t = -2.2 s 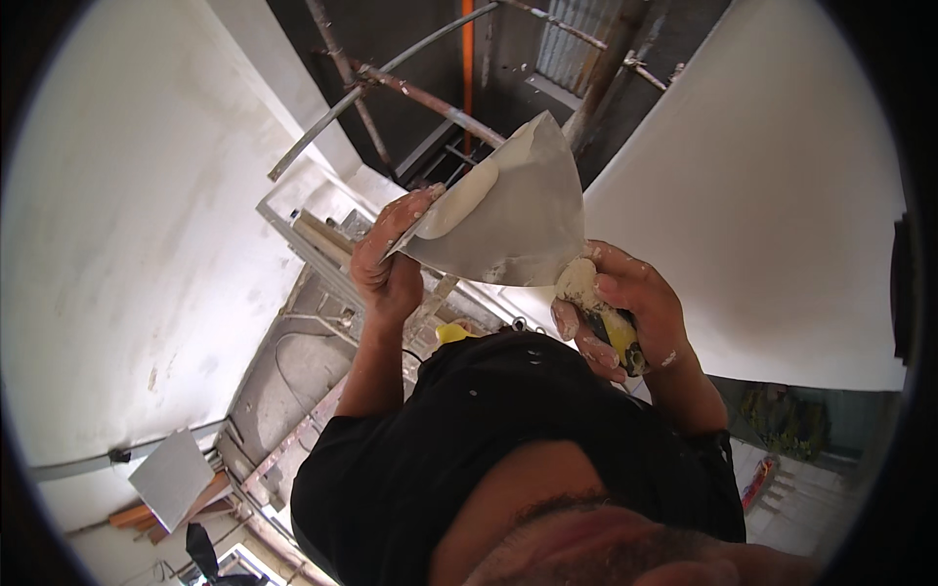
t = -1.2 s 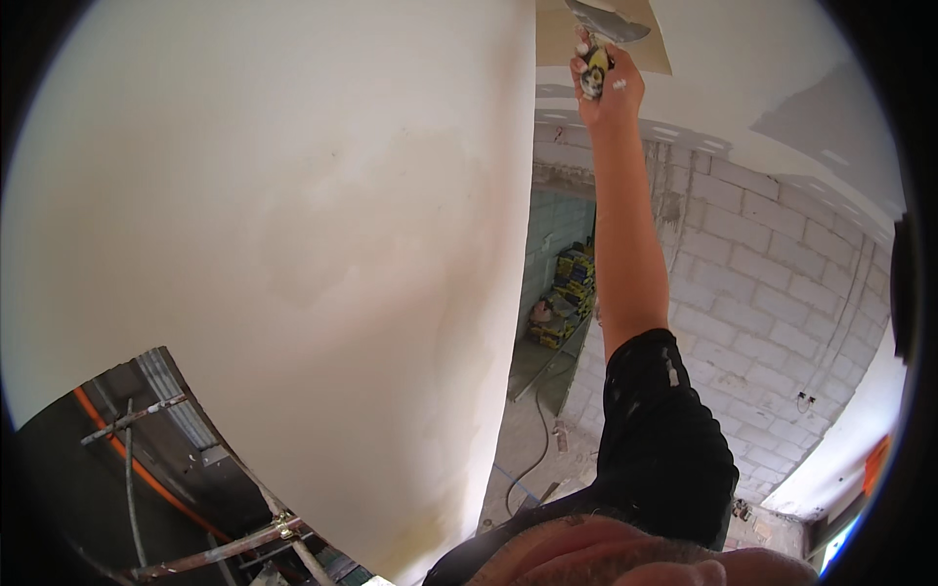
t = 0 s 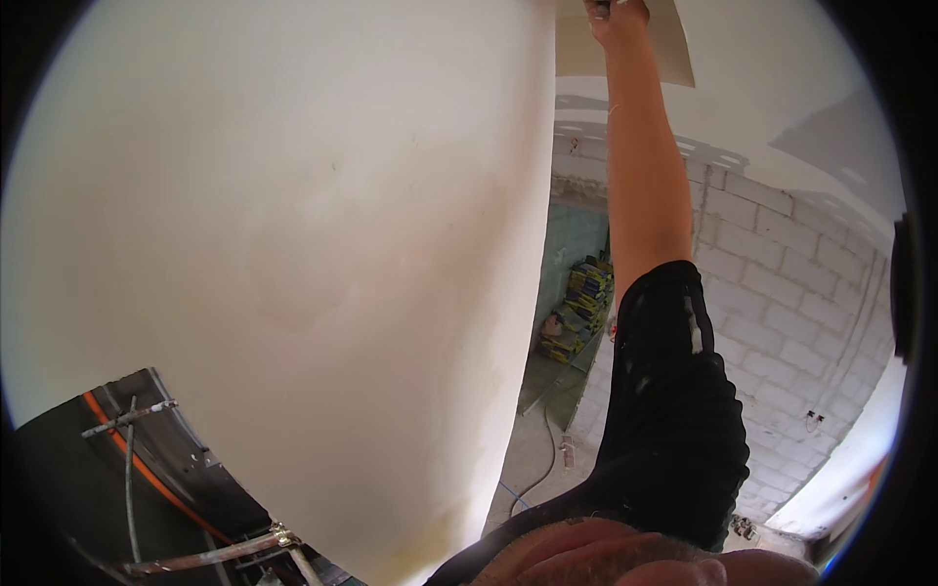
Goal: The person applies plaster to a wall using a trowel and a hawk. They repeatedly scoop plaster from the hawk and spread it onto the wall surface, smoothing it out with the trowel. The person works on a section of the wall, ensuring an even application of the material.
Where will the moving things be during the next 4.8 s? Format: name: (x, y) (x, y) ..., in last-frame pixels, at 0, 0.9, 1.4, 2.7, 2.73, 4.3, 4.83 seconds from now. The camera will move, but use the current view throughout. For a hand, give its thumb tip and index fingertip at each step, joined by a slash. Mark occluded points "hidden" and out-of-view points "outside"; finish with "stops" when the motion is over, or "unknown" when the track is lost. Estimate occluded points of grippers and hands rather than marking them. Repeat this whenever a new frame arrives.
wide putty knife with yellow-black handle: (602, 6) (560, 38) (486, 104) outside outside (616, 45) (605, 26)
right hand: outside outside (521, 128)/(489, 110) outside outside (616, 40)/(610, 41) (614, 14)/(600, 15)

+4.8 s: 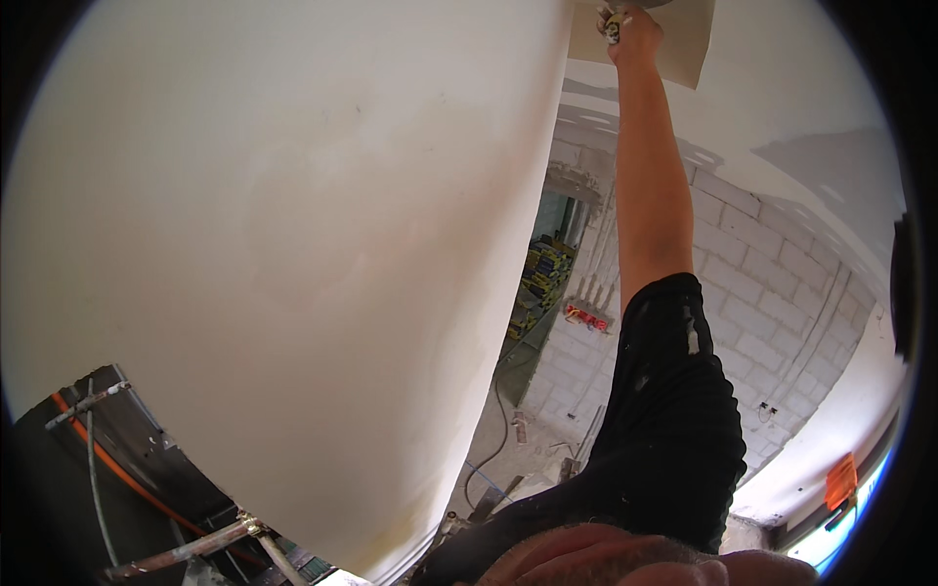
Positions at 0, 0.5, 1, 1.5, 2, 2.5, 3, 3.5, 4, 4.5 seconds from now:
wide putty knife with yellow-black handle: (619, 13) outside outside outside outside outside outside outside outside hidden
flat metal plaster hawk: hidden (205, 575) (210, 580) outside outside outside outside outside outside outside
right hand: (631, 4)/(615, 2) outside outside outside outside outside outside outside outside outside

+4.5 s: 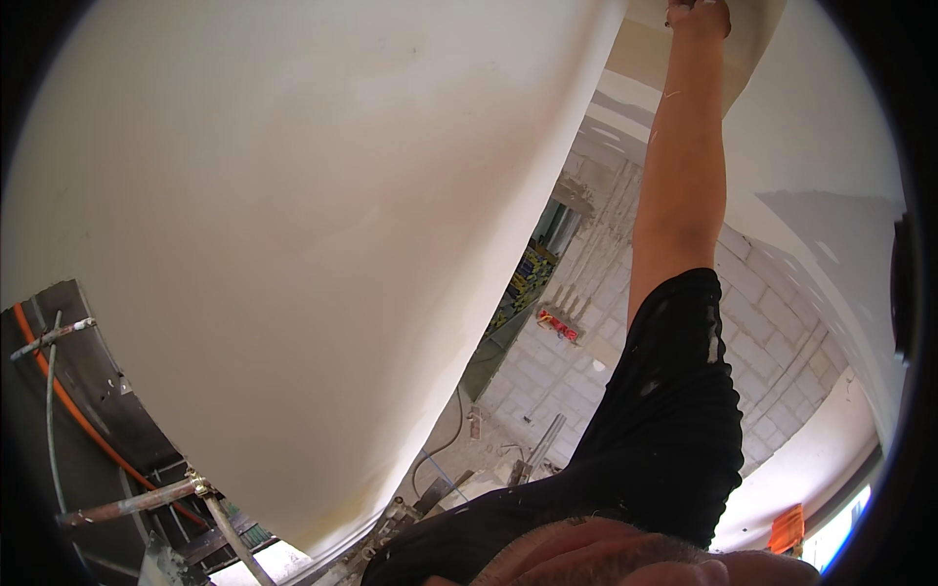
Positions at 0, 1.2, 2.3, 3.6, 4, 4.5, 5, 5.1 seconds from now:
wide putty knife with yellow-black handle: hidden (680, 48) (685, 15) outside (680, 43) (673, 31) (656, 10) (653, 5)
flat metal plaster hawk: (166, 565) (152, 542) (168, 554) hidden (155, 583) outside outside outside
left hand: outside outside/(171, 573) outside outside outside outside outside outside
right hand: outside (690, 47)/(683, 46) (699, 9)/(694, 11) outside (688, 42)/(684, 41) (685, 31)/(681, 27) outside outside

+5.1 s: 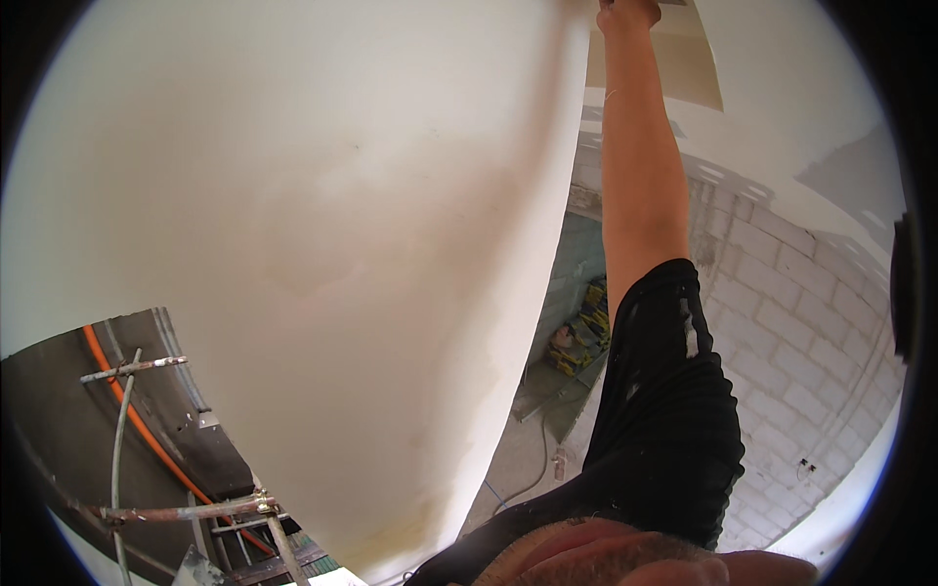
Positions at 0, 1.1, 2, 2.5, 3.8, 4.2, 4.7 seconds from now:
wide putty knife with yellow-black handle: (610, 3) hidden (263, 520) (261, 585) (234, 559) (286, 478) (632, 141)
flat metal plaster hawk: (196, 568) outside (256, 575) outside outside (170, 561) hidden
left hand: outside outside outside/(253, 580) outside outside/(190, 575) outside/(172, 569) (158, 559)/(155, 542)
right hand: outside outside (314, 544)/(274, 515) outside/(282, 582) (278, 552)/(255, 557) (358, 484)/(310, 463) (647, 163)/(634, 147)

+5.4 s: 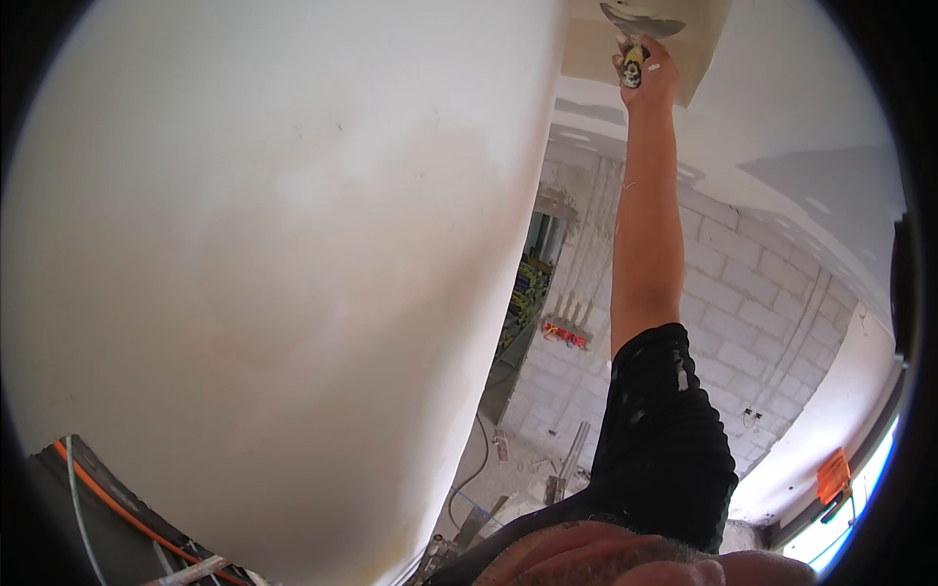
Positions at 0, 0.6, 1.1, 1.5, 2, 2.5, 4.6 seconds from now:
wide putty knife with yellow-black handle: (638, 35) (647, 34) (645, 8) outside outside hidden outside
right hand: (644, 39)/(640, 36) (654, 32)/(650, 31) outside outside outside unknown

